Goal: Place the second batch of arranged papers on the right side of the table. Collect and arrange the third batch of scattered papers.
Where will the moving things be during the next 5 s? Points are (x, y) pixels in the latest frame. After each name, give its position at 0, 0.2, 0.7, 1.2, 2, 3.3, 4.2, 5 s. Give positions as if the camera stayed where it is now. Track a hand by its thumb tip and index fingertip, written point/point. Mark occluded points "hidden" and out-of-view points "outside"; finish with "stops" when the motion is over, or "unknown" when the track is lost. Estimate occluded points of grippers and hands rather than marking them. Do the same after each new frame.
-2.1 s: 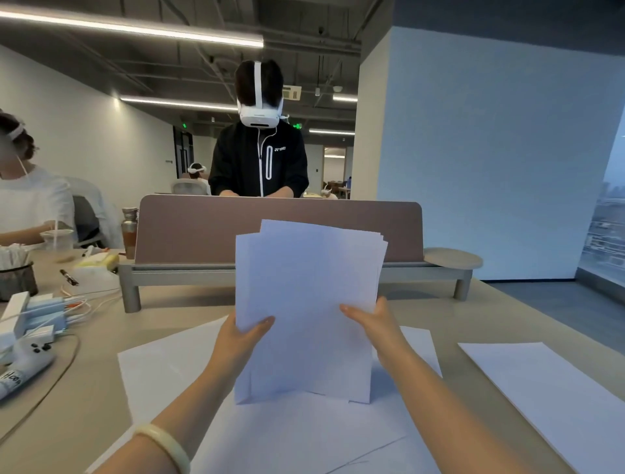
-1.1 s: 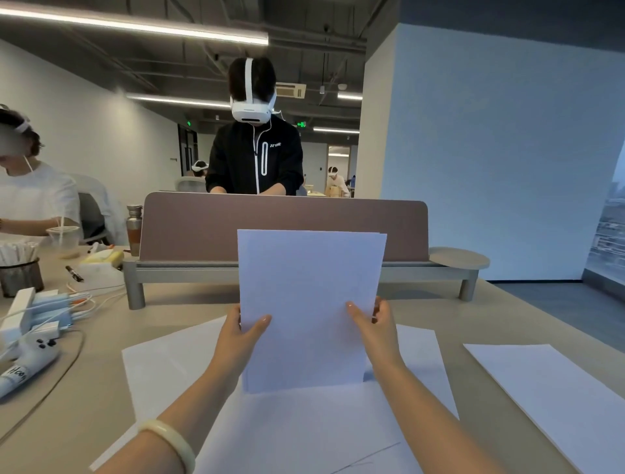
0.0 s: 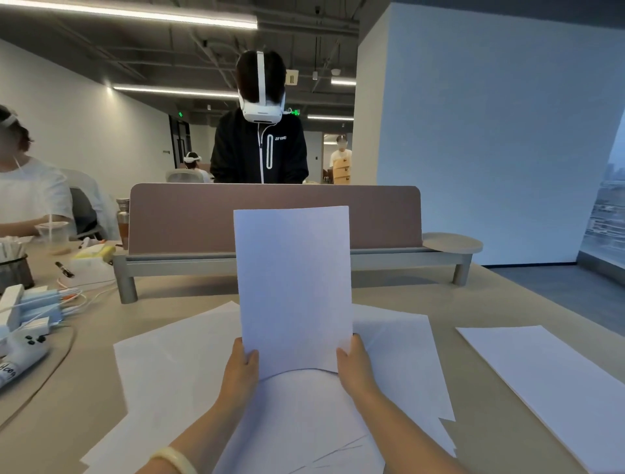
stack of white paper sheets: (295, 291) (313, 286) (451, 320) (567, 381) (550, 385) (531, 364) stops
stack of white paper sheets: hidden hidden hidden hidden hidden hidden (271, 392) (277, 375)
left hand: (253, 350)/(253, 338) (272, 337)/(269, 329) (421, 363)/(431, 355) (562, 417)/(536, 374) (562, 419)/(535, 382) (490, 364)/(469, 337) (255, 385)/(222, 361) (244, 368)/(218, 338)
right hand: (343, 349)/(341, 340) (364, 343)/(363, 334) (550, 377)/(535, 361) outside outside (569, 371)/(573, 348) (309, 366)/(338, 337) (321, 346)/(331, 349)

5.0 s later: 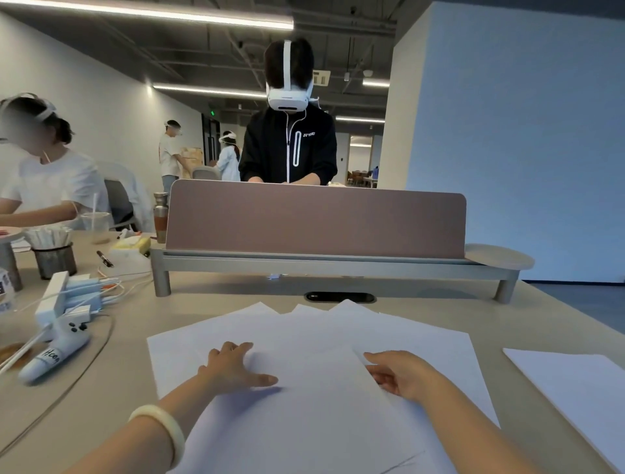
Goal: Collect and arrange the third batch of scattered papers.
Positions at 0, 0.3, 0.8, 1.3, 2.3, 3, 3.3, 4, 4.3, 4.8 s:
stack of white paper sheets: (311, 386) (307, 385) (306, 394) (312, 367) (326, 357) (324, 382) (329, 364) (334, 369) (336, 376) (321, 324)
left hand: (277, 375)/(251, 340) (251, 344)/(220, 332) (257, 388)/(260, 364) (246, 371)/(251, 337) (250, 361)/(246, 343) (256, 367)/(224, 335) (281, 362)/(252, 321) (303, 363)/(284, 346) (299, 357)/(294, 344) (275, 290)/(276, 288)
right hand: (359, 360)/(369, 363) (361, 374)/(374, 354) (346, 409)/(350, 366) (384, 356)/(404, 344) (398, 332)/(422, 345) (384, 371)/(379, 367) (390, 366)/(382, 357) (384, 354)/(373, 346) (396, 337)/(379, 345) (367, 309)/(367, 298)

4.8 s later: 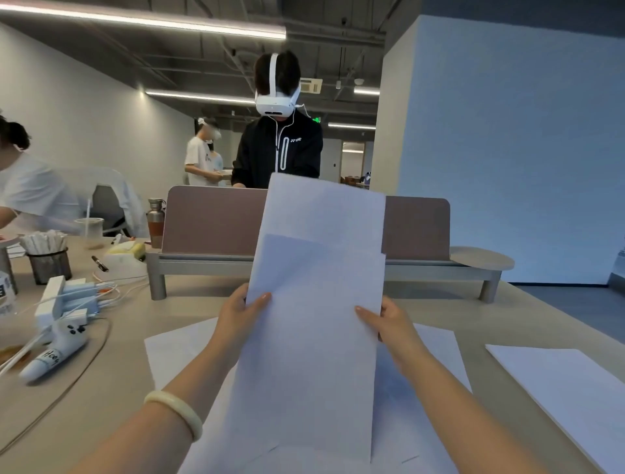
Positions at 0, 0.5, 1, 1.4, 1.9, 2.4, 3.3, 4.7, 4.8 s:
stack of white paper sheets: (312, 321) (313, 319) (256, 362) (258, 382) (265, 367) (306, 318) (314, 310) (474, 332) (512, 347)
left hand: (270, 289)/(270, 287) (273, 315)/(271, 304) (218, 343)/(214, 337) (216, 360)/(219, 358) (220, 347)/(221, 345) (261, 303)/(255, 293) (265, 324)/(265, 316) (430, 359)/(447, 364) (470, 373)/(488, 372)
right hand: (355, 306)/(356, 296) (348, 314)/(352, 304) (394, 334)/(394, 355) (370, 334)/(371, 355) (338, 358)/(330, 341) (366, 290)/(346, 291) (354, 336)/(359, 321) (569, 390)/(556, 371) (624, 411)/(604, 386)

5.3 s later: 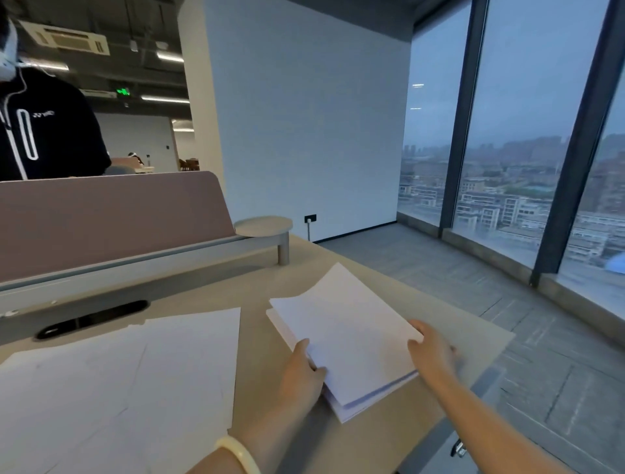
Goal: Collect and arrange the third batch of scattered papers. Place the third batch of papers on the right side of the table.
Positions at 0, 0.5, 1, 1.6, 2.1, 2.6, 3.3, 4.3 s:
stack of white paper sheets: (346, 330) (342, 338) (341, 346) (342, 346) (324, 335) stops
stack of white paper sheets: hidden hidden hidden hidden hidden (40, 469) outside outside
left hand: (323, 369)/(307, 337) (321, 367)/(306, 336) (320, 356)/(304, 336) (326, 356)/(311, 337) (235, 334)/(222, 314) outside outside outside
right hand: (418, 343)/(405, 322) (412, 344)/(403, 322) (410, 343)/(412, 323) (411, 343)/(411, 321) (307, 327)/(314, 305) (127, 400)/(168, 364) (64, 388)/(63, 396) (29, 427)/(76, 385)

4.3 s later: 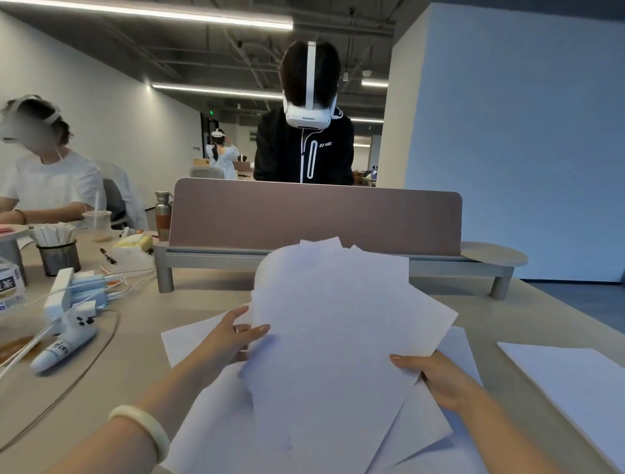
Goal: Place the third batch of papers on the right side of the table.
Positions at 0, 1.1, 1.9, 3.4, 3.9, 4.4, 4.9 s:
stack of white paper sheets: (337, 350) (332, 311) (323, 311) (353, 386) (359, 361) (354, 344) (351, 301)
left hand: (273, 322)/(253, 307) (294, 316)/(277, 293) (288, 336)/(286, 319) (315, 390)/(306, 376) (285, 340)/(234, 324) (322, 330)/(309, 302) (316, 297)/(292, 269)
right hand: (390, 364)/(381, 344) (375, 304)/(387, 297) (365, 339)/(367, 324) (383, 389)/(390, 370) (422, 359)/(419, 345) (401, 364)/(390, 341) (388, 312)/(387, 296)

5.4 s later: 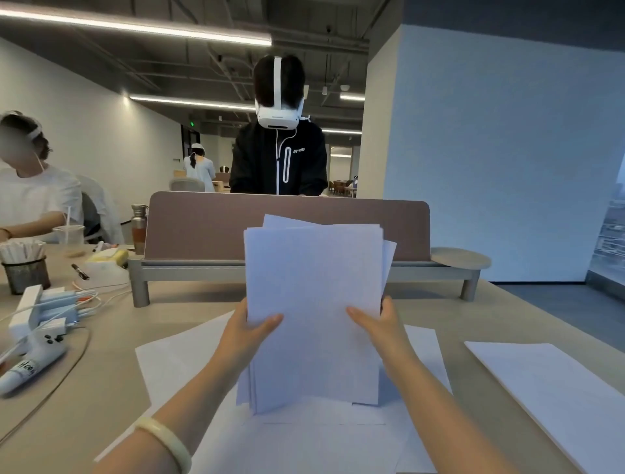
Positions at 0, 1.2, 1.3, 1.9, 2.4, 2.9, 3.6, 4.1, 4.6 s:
stack of white paper sheets: (313, 315) (309, 302) (307, 305) (310, 300) (421, 308) (581, 381) (590, 405) (584, 412) (583, 412)
left hand: (283, 312)/(274, 295) (275, 317)/(268, 308) (270, 331)/(267, 320) (267, 356)/(264, 342) (379, 358)/(383, 348) (555, 408)/(535, 368) (579, 431)/(546, 389) (586, 432)/(545, 396) (584, 426)/(550, 399)
right hand: (348, 306)/(363, 296) (343, 315)/(351, 307) (341, 332)/(346, 320) (353, 366)/(348, 352) (488, 367)/(482, 354) outside outside outside outside

